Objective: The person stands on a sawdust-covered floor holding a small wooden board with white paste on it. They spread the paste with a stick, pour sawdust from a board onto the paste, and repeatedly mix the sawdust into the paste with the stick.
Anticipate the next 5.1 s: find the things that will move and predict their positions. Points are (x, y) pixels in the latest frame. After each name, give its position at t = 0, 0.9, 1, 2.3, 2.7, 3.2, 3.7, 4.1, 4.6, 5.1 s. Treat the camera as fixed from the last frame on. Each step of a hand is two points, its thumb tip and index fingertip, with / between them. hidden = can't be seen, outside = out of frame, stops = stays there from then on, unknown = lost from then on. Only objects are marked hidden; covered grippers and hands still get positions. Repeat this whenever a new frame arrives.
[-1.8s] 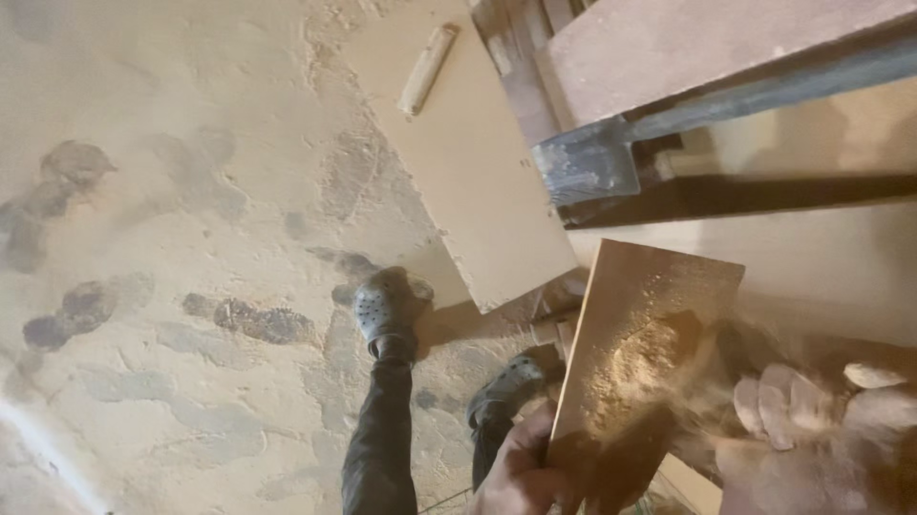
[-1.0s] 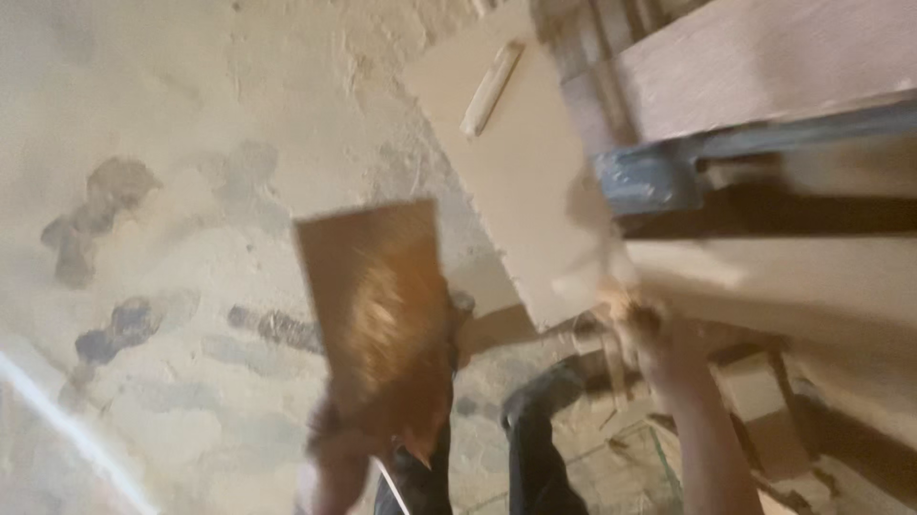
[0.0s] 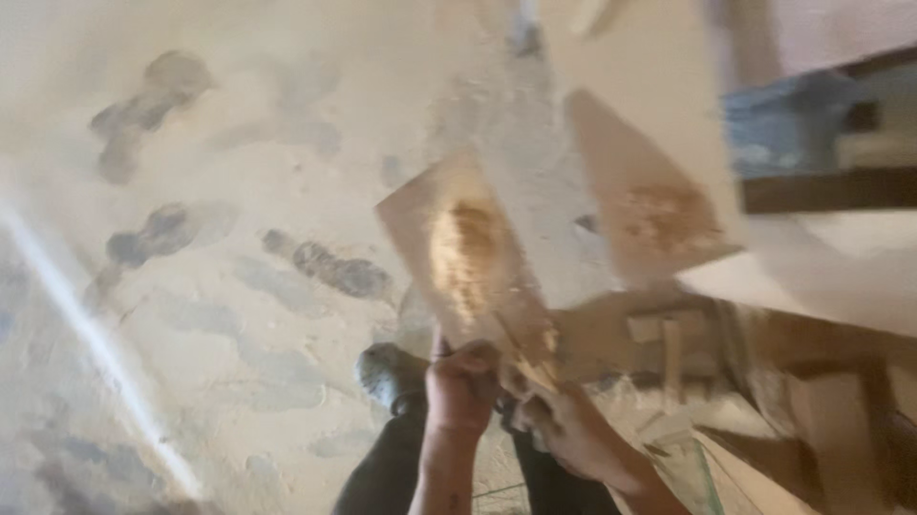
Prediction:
small wooden board with a splintered end: (467, 269) (435, 207) (459, 206) (475, 236) (474, 239) stops
thin wooden mixing stick: (536, 376) (496, 203) (496, 206) (508, 239) (517, 229) (518, 231) (515, 233) (512, 230) (507, 223) (506, 249)
left hand: (476, 365)/(456, 297) (441, 254)/(421, 215) (452, 252)/(436, 213) (460, 280)/(452, 229) (457, 281)/(452, 230) (452, 282)/(449, 231) (455, 277)/(447, 224) (449, 277)/(445, 220) (446, 282)/(449, 226) (448, 277)/(443, 230)
right hand: (530, 408)/(521, 397) (509, 216)/(501, 201) (516, 214)/(509, 201) (535, 258)/(518, 237) (533, 255)/(519, 237) (529, 259)/(516, 238) (529, 259)/(511, 235) (529, 257)/(513, 235) (524, 241)/(509, 225) (529, 265)/(515, 243)

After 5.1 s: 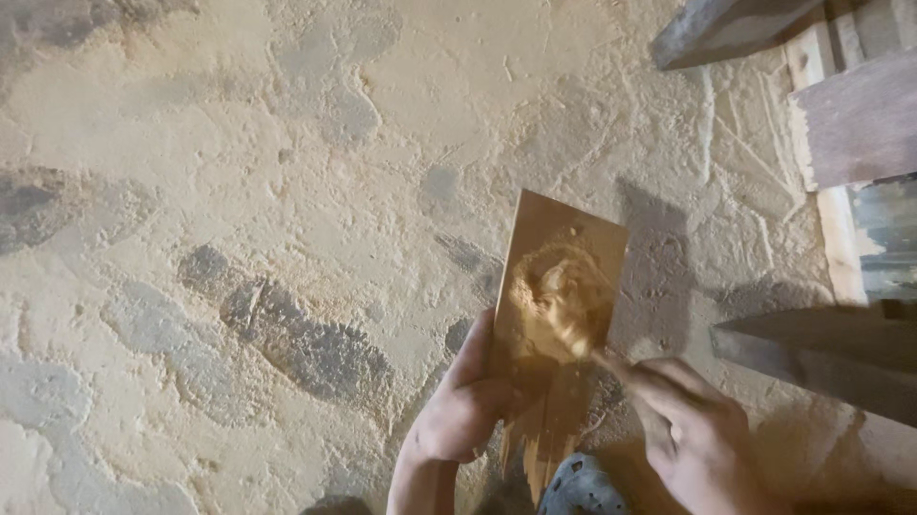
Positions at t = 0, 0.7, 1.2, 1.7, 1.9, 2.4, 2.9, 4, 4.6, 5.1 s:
small wooden board with a splintered end: (556, 329) (564, 325) (566, 367) (558, 357) (552, 350) (564, 342) (565, 348) (551, 335) (541, 339) (566, 341)
thin wooden mixing stick: (608, 360) (616, 346) (611, 342) (613, 347) (596, 385) (610, 366) (624, 349) (591, 366) (576, 385) (614, 334)
left hand: (511, 396)/(505, 305) (521, 397)/(518, 299) (519, 402)/(528, 320) (498, 385)/(501, 318) (500, 378)/(523, 312) (509, 388)/(527, 311) (500, 391)/(520, 312) (534, 349)/(522, 342) (521, 349)/(517, 329) (517, 348)/(519, 355)
right hand: (647, 396)/(634, 353) (643, 392)/(629, 352) (658, 348)/(621, 340) (634, 380)/(623, 344) (614, 414)/(603, 377) (637, 418)/(623, 382) (643, 406)/(632, 376) (625, 440)/(605, 372) (591, 442)/(576, 382) (628, 378)/(610, 341)

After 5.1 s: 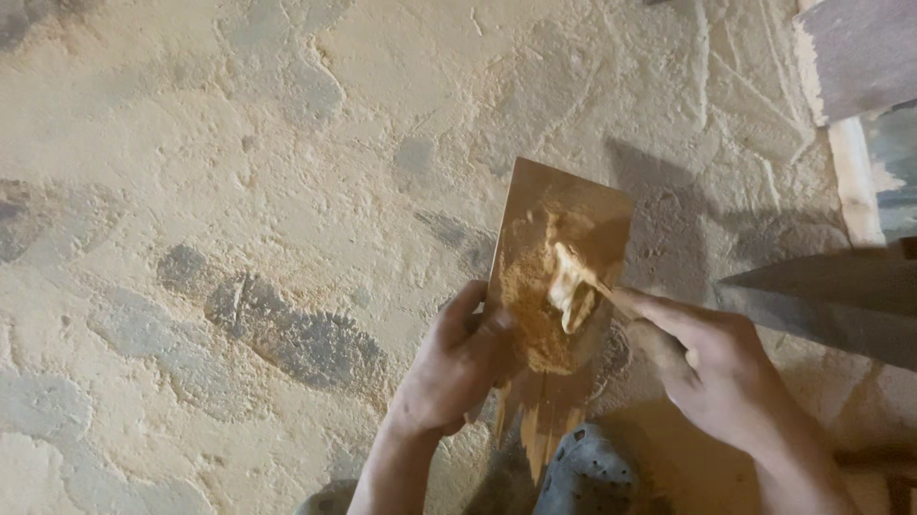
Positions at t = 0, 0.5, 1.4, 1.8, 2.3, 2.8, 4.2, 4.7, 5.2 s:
small wooden board with a splintered end: (556, 303) (543, 320) (555, 317) (560, 309) (549, 308) (549, 316) (561, 338) (566, 362) (563, 334)
thin wooden mixing stick: (608, 292) (597, 339) (600, 343) (576, 347) (586, 355) (601, 364) (611, 353) (615, 356) (646, 341)
left hand: (505, 314)/(508, 321) (490, 315)/(502, 321) (488, 309)/(524, 321) (491, 314)/(530, 305) (477, 315)/(508, 305) (481, 319)/(512, 294) (478, 340)/(509, 340) (522, 353)/(533, 373) (498, 337)/(492, 367)
right hand: (624, 336)/(604, 299) (630, 384)/(609, 324) (619, 408)/(603, 355) (609, 394)/(595, 337) (631, 403)/(613, 351) (609, 405)/(603, 355) (645, 405)/(638, 378) (655, 381)/(648, 360) (658, 412)/(655, 378)

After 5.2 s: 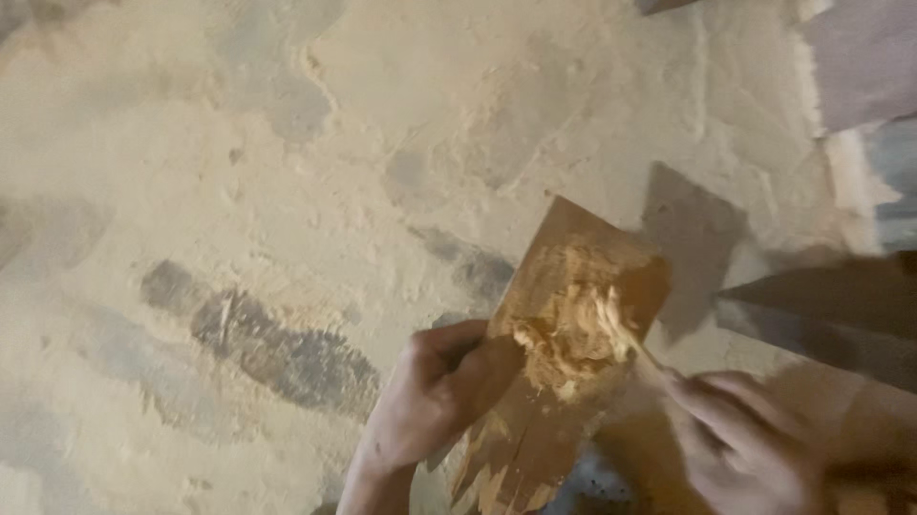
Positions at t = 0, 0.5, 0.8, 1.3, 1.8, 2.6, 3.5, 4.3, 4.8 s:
small wooden board with a splintered end: (559, 355) (559, 350) (557, 349) (562, 355) (542, 358) (535, 349) (528, 347) (530, 347) (521, 344)
thin wooden mixing stick: (645, 358) (632, 364) (605, 395) (613, 403) (593, 356) (585, 367) (569, 373) (582, 370) (552, 374)
left hand: (491, 358)/(485, 390) (494, 355)/(497, 389) (495, 357)/(495, 391) (505, 358)/(504, 397) (507, 352)/(505, 373) (466, 363)/(472, 347) (462, 366)/(467, 345) (458, 364)/(466, 338) (461, 351)/(468, 334)
right hand: (657, 431)/(654, 397) (639, 447)/(639, 403) (627, 437)/(626, 400) (620, 435)/(617, 405) (617, 398)/(607, 366) (602, 400)/(593, 381) (588, 395)/(577, 383) (587, 405)/(577, 387) (573, 394)/(561, 378)

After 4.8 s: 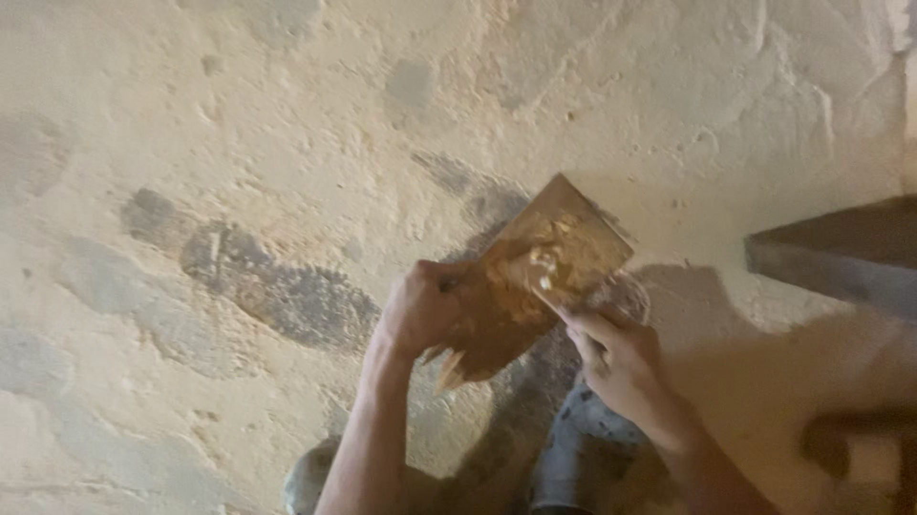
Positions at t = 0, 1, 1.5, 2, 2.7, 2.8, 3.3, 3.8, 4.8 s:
thin wooden mixing stick: (560, 310) (574, 310) (575, 305) (587, 304) (563, 281) (566, 296) (566, 316) (575, 262) (557, 342)
left hand: (466, 285)/(474, 268) (468, 307)/(467, 292) (449, 314)/(462, 287) (448, 310)/(459, 285) (452, 312)/(456, 292) (458, 309)/(457, 285) (459, 304)/(461, 287) (458, 300)/(458, 280) (464, 307)/(467, 281)
right hand: (581, 331)/(570, 314) (585, 351)/(581, 325) (594, 362)/(584, 336) (599, 327)/(586, 306) (577, 294)/(557, 279) (580, 305)/(566, 292) (587, 327)/(569, 308) (595, 274)/(571, 258) (579, 361)/(570, 336)

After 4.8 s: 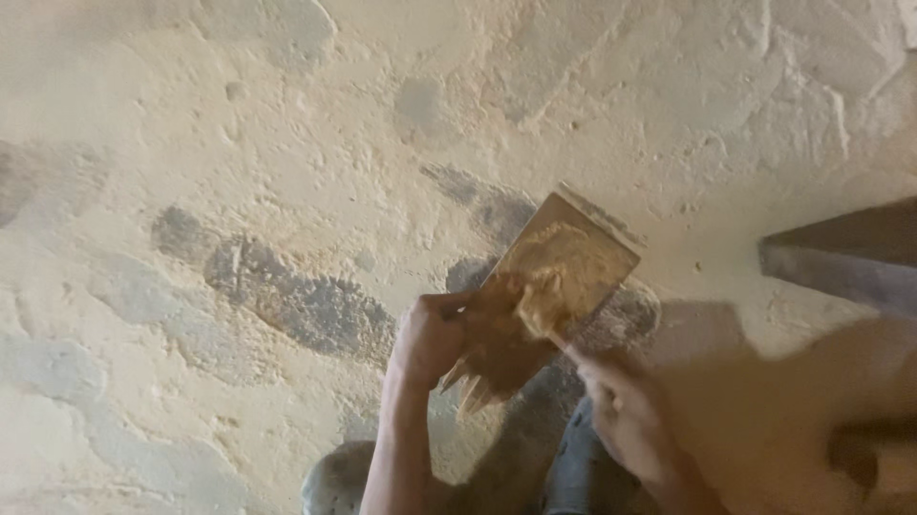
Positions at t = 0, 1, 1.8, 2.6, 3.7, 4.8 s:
thin wooden mixing stick: (566, 348) (559, 363) (575, 339) (579, 336) (555, 367) (565, 325)
left hand: (473, 314)/(476, 288) (483, 319)/(483, 297) (466, 323)/(472, 296) (465, 331)/(471, 299) (465, 320)/(474, 295) (464, 322)/(471, 296)
right hand: (589, 366)/(579, 341) (583, 379)/(576, 355) (589, 355)/(579, 333) (592, 374)/(582, 356) (579, 388)/(569, 372) (579, 371)/(571, 346)

